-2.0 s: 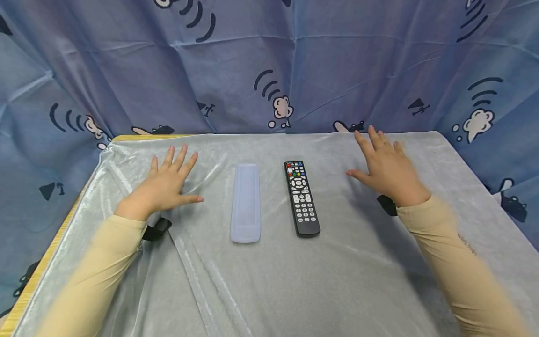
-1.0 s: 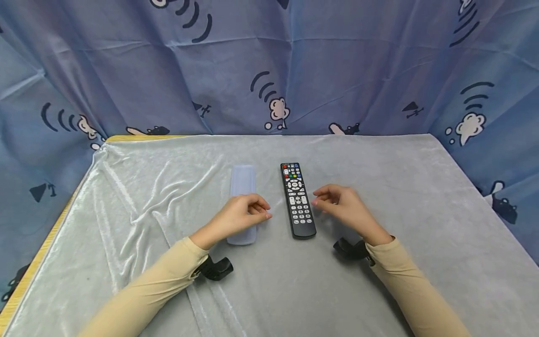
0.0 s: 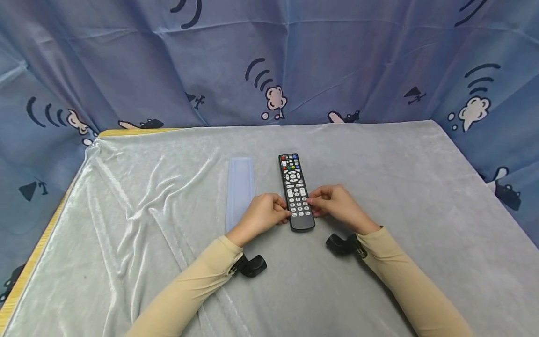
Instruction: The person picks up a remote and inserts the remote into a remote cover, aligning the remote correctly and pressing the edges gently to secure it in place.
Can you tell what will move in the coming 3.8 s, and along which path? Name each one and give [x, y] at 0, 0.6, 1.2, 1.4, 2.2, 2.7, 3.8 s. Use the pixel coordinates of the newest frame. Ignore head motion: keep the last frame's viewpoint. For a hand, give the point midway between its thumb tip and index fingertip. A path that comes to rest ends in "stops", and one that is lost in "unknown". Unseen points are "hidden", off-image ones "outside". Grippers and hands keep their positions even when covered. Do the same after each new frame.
right hand: [317, 201] [318, 201] [317, 202] [314, 205] [307, 206] stops

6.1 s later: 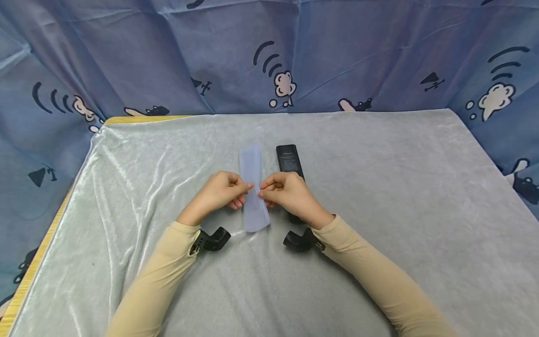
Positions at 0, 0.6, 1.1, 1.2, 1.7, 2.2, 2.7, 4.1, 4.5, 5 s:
black remote control: [292, 181] [292, 181] [292, 181] [292, 181] [292, 181] [292, 181] [293, 182] [293, 176] [286, 185] [284, 189]
translucent silicone remote cover: [253, 188] [248, 188] [252, 184] [252, 184] [251, 187] [245, 178] [245, 178] [227, 152] [225, 146] [225, 143]
left hand: [257, 191] [253, 188] [254, 182] [254, 181] [263, 183] [257, 174] [257, 173] [238, 146] [238, 143] [239, 139]
right hand: [268, 192] [265, 191] [274, 189] [275, 189] [273, 188] [295, 181] [311, 188] [312, 177] [303, 185] [303, 188]

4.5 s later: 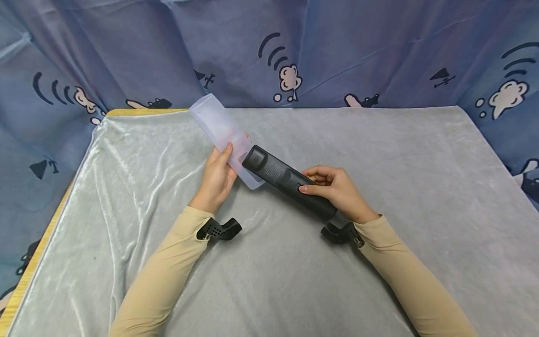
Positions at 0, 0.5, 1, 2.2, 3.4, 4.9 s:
black remote control: [291, 183] [288, 187] [286, 184] [283, 183] [278, 182] [277, 182]
left hand: [241, 139] [243, 135] [245, 135] [261, 140] unknown

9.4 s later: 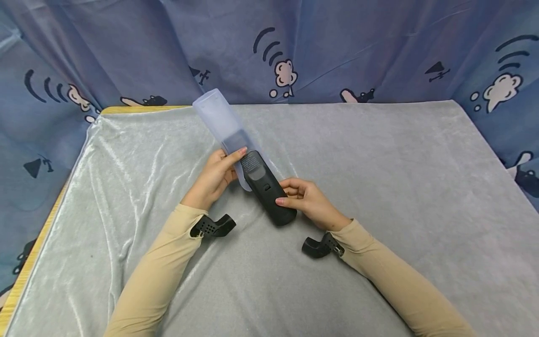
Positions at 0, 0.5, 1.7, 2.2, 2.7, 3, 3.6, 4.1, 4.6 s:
translucent silicone remote cover: [229, 139] [232, 137] [237, 140] [238, 140] [239, 141] [240, 140] [241, 141] [236, 138] [239, 136]
left hand: [256, 150] [258, 151] [262, 155] [263, 156] [263, 157] [265, 157] [265, 158] [261, 154] [262, 154]

